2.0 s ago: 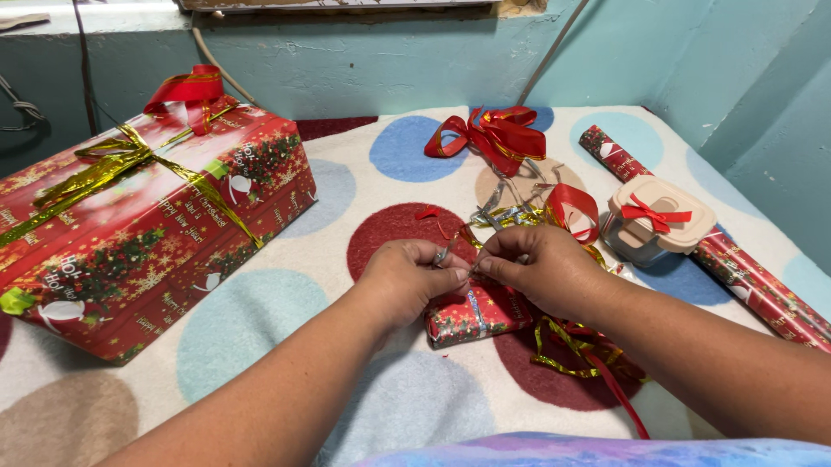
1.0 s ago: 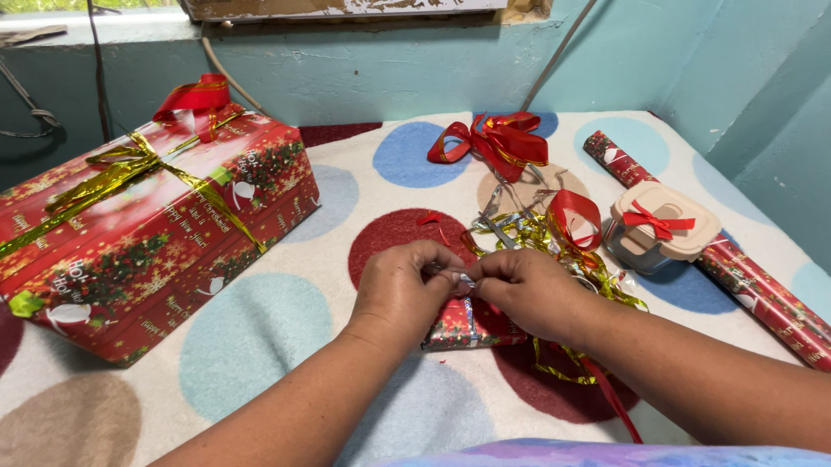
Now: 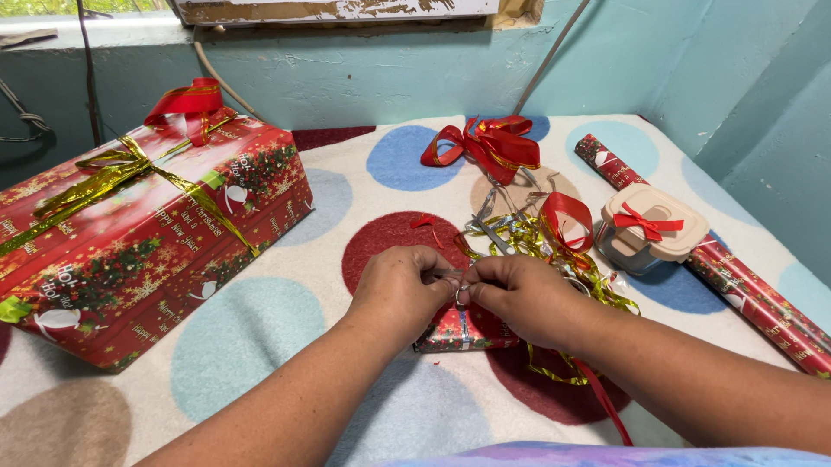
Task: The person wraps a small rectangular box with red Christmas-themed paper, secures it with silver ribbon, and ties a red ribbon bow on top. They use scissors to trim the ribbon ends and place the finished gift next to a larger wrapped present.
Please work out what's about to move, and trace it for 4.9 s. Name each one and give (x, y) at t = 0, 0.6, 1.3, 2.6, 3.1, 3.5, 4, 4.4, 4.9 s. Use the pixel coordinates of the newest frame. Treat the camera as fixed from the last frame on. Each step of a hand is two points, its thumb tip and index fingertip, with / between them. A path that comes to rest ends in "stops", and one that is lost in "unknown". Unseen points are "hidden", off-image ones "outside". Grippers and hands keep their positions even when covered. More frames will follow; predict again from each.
small red wrapped gift box: (464, 317) (460, 318) (460, 322) (459, 320) (445, 321) (444, 320) (453, 315) (456, 307) (460, 305)
thin silver ribbon: (461, 294) (457, 291) (458, 306) (461, 310) (448, 306) (448, 304) (454, 304) (458, 304) (460, 300)
left hand: (456, 285)/(448, 280) (454, 291)/(449, 295) (456, 294)/(457, 297) (456, 296)/(449, 304) (451, 296)/(446, 304) (447, 290)/(450, 298) (415, 300)/(429, 282) (405, 295)/(417, 280) (421, 285)/(425, 268)
right hand: (471, 295)/(464, 303) (474, 282)/(467, 288) (472, 296)/(462, 296) (479, 301)/(473, 300) (455, 312)/(457, 302) (453, 307)/(465, 304) (480, 296)/(484, 311) (485, 304)/(500, 310) (487, 294)/(501, 298)

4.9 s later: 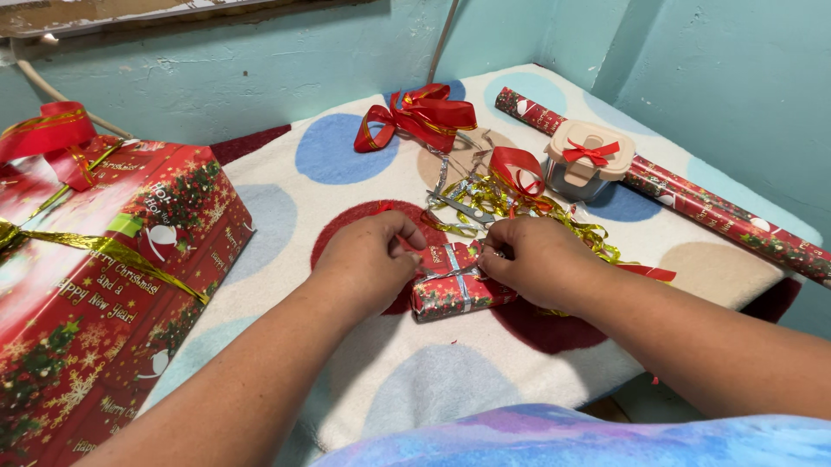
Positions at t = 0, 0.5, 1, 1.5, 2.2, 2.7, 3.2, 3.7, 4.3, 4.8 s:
left hand: (414, 270)/(412, 251) (454, 238)/(458, 217) (443, 279)/(427, 265) (417, 291)/(417, 271) (439, 272)/(424, 272) (450, 260)/(447, 263) (466, 269)/(470, 266) (455, 267)/(464, 261) (457, 275)/(454, 255) (453, 262)/(456, 255)
right hand: (482, 258)/(494, 258) (478, 264)/(495, 264) (480, 262)/(492, 261) (479, 261)/(491, 260) (479, 263)/(492, 262) (479, 262)/(492, 263) (480, 263)/(492, 262) (482, 263)/(495, 263) (493, 240)/(501, 257) (497, 236)/(492, 248)

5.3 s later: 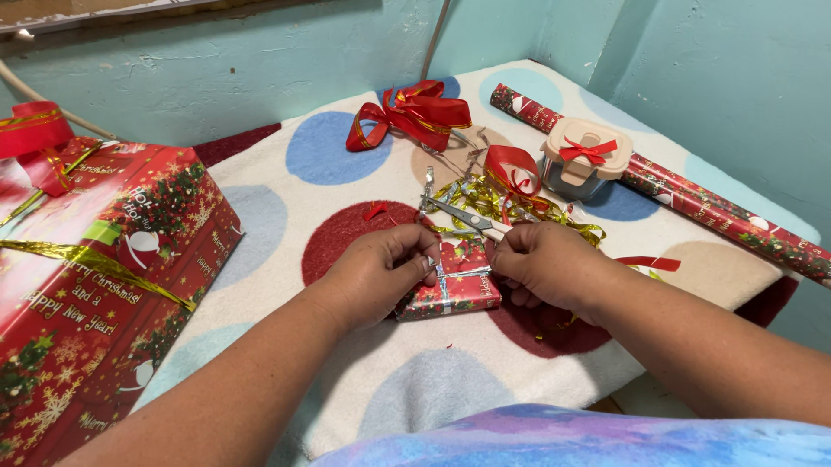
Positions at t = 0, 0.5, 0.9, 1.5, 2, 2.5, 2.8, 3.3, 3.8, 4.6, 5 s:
left hand: (430, 266)/(437, 264) (437, 271)/(439, 265) (435, 273)/(432, 261) (429, 262)/(441, 255) (417, 286)/(412, 275) (412, 276)/(405, 265) (401, 271)/(400, 259) (437, 257)/(438, 254) (440, 268)/(441, 261) (440, 264)/(437, 254) (439, 261)/(437, 253)
right hand: (488, 257)/(499, 276) (469, 246)/(464, 247) (450, 260)/(444, 257) (455, 255)/(447, 247) (454, 257)/(447, 252) (453, 258)/(447, 252) (453, 259)/(447, 254) (454, 257)/(447, 252) (450, 262)/(448, 245) (469, 259)/(453, 232) (469, 268)/(467, 252)

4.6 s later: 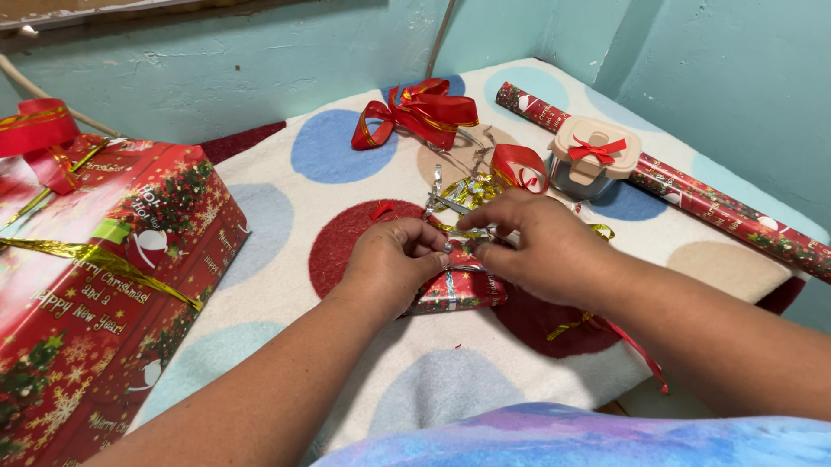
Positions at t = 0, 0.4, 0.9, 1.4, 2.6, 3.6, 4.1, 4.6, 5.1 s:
small red wrapped gift box: (451, 276) (451, 276) (451, 276) (448, 280) (452, 279) (455, 274) (443, 281) (435, 278) (432, 291)
thin silver ribbon: (449, 265) (450, 266) (450, 260) (445, 262) (446, 262) (453, 261) (439, 270) (432, 274) (430, 287)
left hand: (448, 263)/(446, 253) (447, 260)/(445, 252) (449, 256)/(449, 249) (447, 263)/(442, 252) (446, 264)/(433, 239) (448, 257)/(441, 242) (435, 266)/(425, 242) (417, 267)/(412, 250) (374, 299)/(376, 300)
right hand: (478, 258)/(462, 231) (478, 267)/(476, 251) (468, 248)/(458, 255) (451, 261)/(442, 255) (455, 248)/(452, 240) (483, 234)/(472, 235) (484, 243)/(480, 254) (479, 256)/(478, 268) (474, 258)/(471, 267)

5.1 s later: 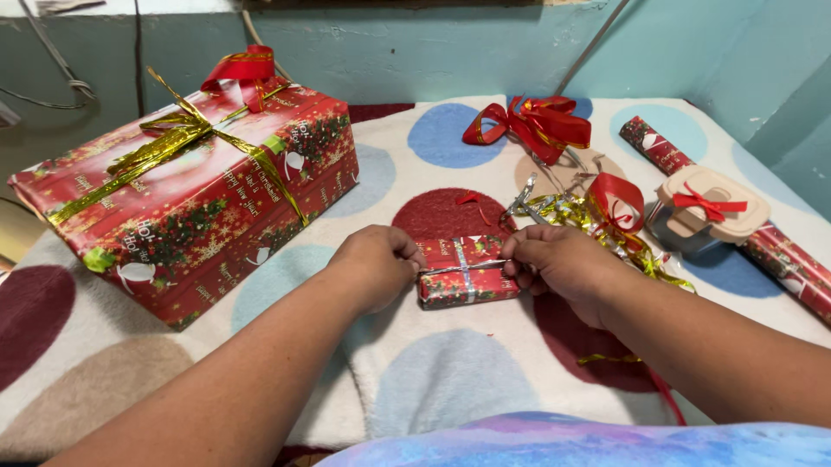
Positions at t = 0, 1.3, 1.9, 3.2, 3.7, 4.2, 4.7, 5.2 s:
small red wrapped gift box: (466, 271) (458, 279) (463, 270) (463, 275) (453, 276) (450, 274) (459, 291) (454, 293)
thin silver ribbon: (465, 267) (455, 274) (463, 262) (462, 268) (452, 270) (448, 267) (456, 285) (450, 288)
left hand: (413, 267)/(414, 268) (424, 259)/(422, 282) (411, 265)/(412, 275) (467, 252)/(446, 261) (425, 275)/(424, 263) (424, 270)/(409, 263) (437, 296)/(427, 306) (421, 294)/(415, 301)
right hand: (510, 249)/(506, 256) (504, 249)/(498, 255) (524, 263)/(518, 273) (514, 255)/(509, 266) (511, 256)/(508, 269) (508, 253)/(506, 267) (510, 255)/(507, 267) (514, 262)/(511, 273)

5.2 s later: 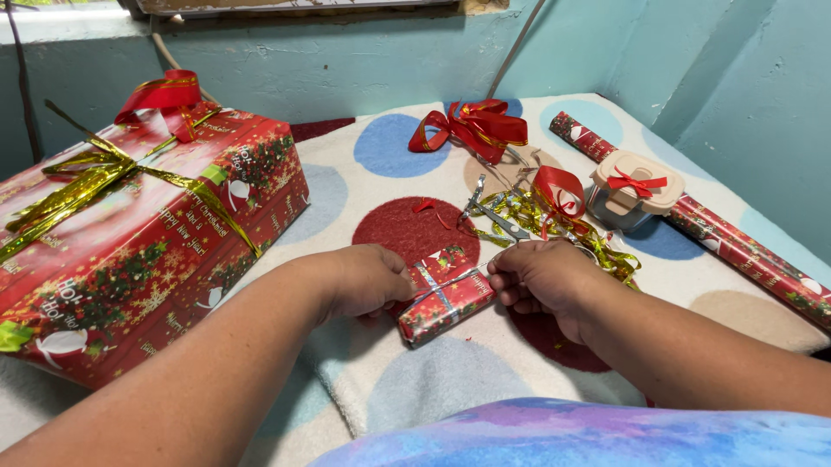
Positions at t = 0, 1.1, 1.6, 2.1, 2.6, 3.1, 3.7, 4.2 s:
thin silver ribbon: (438, 288) (447, 275) (453, 264) (446, 270) (444, 284) (448, 263) (446, 272) (448, 271)
left hand: (409, 295)/(403, 302) (447, 259)/(447, 265) (450, 266)/(454, 269) (442, 276)/(436, 248) (450, 272)/(450, 260) (446, 261)/(443, 256) (449, 257)/(433, 259) (440, 270)/(436, 266)
right hand: (500, 262)/(497, 273) (496, 253)/(495, 269) (468, 235)/(463, 250) (454, 241)/(453, 255) (434, 256)/(435, 254) (456, 274)/(453, 270) (455, 270)/(464, 263) (455, 269)/(459, 270)

